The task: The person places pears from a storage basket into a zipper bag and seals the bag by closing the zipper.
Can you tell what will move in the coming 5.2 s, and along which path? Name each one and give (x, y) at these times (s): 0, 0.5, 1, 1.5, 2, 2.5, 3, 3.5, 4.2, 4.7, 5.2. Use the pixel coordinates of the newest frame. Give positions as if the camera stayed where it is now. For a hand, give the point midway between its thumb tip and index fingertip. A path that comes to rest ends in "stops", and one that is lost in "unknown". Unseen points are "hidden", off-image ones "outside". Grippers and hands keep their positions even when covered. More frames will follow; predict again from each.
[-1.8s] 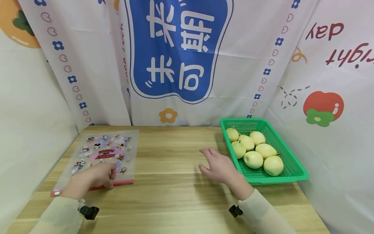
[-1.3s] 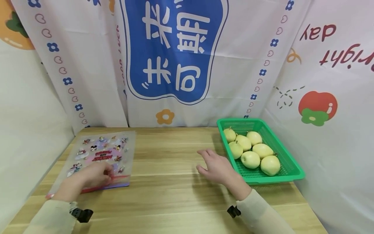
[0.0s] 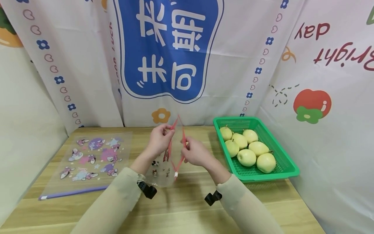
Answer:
clear Mickey zipper bag with red zip: (165, 159) (171, 163) (170, 150) (182, 154) (175, 152) (175, 152) (177, 154) (177, 154) (176, 152) (177, 151) (177, 150)
left hand: (170, 130) (174, 136) (149, 127) (168, 133) (155, 131) (164, 128) (166, 129) (171, 130) stops
right hand: (176, 145) (179, 141) (193, 140) (186, 136) (200, 138) (198, 138) (199, 138) (217, 127) (223, 144) (223, 146) (224, 140)

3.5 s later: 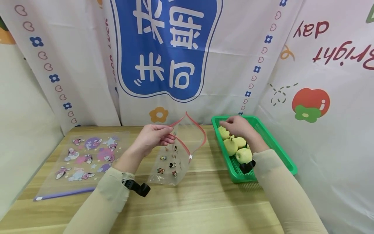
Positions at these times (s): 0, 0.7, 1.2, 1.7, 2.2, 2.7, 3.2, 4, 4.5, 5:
pale yellow pear: (230, 147) (230, 147) (230, 147) (231, 143) (225, 118) (200, 113) (184, 127) (181, 142) (176, 152) (176, 153)
right hand: (216, 126) (221, 144) (221, 145) (223, 139) (221, 114) (196, 110) (178, 125) (175, 143) (178, 138) (198, 124)

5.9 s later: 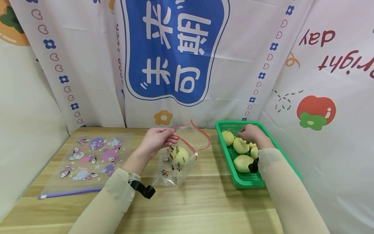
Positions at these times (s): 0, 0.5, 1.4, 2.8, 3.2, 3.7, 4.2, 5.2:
pale yellow pear: (181, 155) (180, 156) (180, 156) (180, 155) (180, 155) (181, 155) (179, 154) (173, 148)
pale yellow pear: (241, 146) (241, 146) (240, 148) (228, 114) (212, 116) (196, 130) (188, 138) (177, 163)
right hand: (234, 135) (234, 140) (234, 151) (225, 111) (209, 113) (191, 128) (183, 138) (205, 127)

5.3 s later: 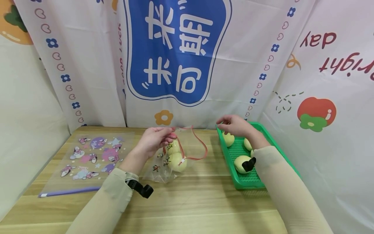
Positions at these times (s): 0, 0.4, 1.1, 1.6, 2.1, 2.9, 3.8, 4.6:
pale yellow pear: (228, 138) (228, 138) (228, 138) (228, 140) (231, 145) (230, 117) (195, 130) (187, 156)
right hand: (212, 126) (227, 128) (223, 133) (222, 137) (222, 142) (223, 113) (190, 128) (187, 129)

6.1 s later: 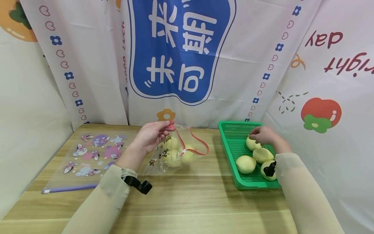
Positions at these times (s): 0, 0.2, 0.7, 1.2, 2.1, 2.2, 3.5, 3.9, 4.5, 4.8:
pale yellow pear: (246, 164) (246, 164) (246, 164) (246, 163) (241, 139) (241, 131) (191, 137) (185, 134) (179, 139) (180, 139)
right hand: (244, 137) (241, 141) (236, 157) (238, 161) (236, 136) (235, 129) (185, 135) (179, 131) (190, 128) (190, 136)

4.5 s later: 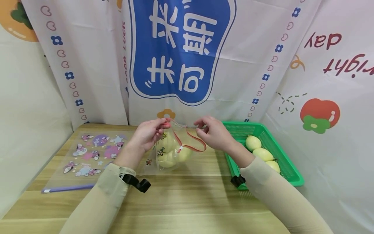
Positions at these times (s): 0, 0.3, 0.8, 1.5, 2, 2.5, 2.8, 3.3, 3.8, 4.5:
clear Mickey zipper bag with red zip: (172, 149) (173, 149) (171, 149) (177, 146) (188, 149) (192, 154) (192, 154) (192, 154) (191, 151) (184, 148)
left hand: (163, 120) (164, 119) (164, 119) (161, 117) (169, 128) (170, 125) (178, 125) (185, 129) (171, 124) (148, 121)
right hand: (190, 128) (190, 136) (177, 154) (192, 127) (202, 124) (205, 136) (205, 138) (204, 141) (208, 136) (215, 130)

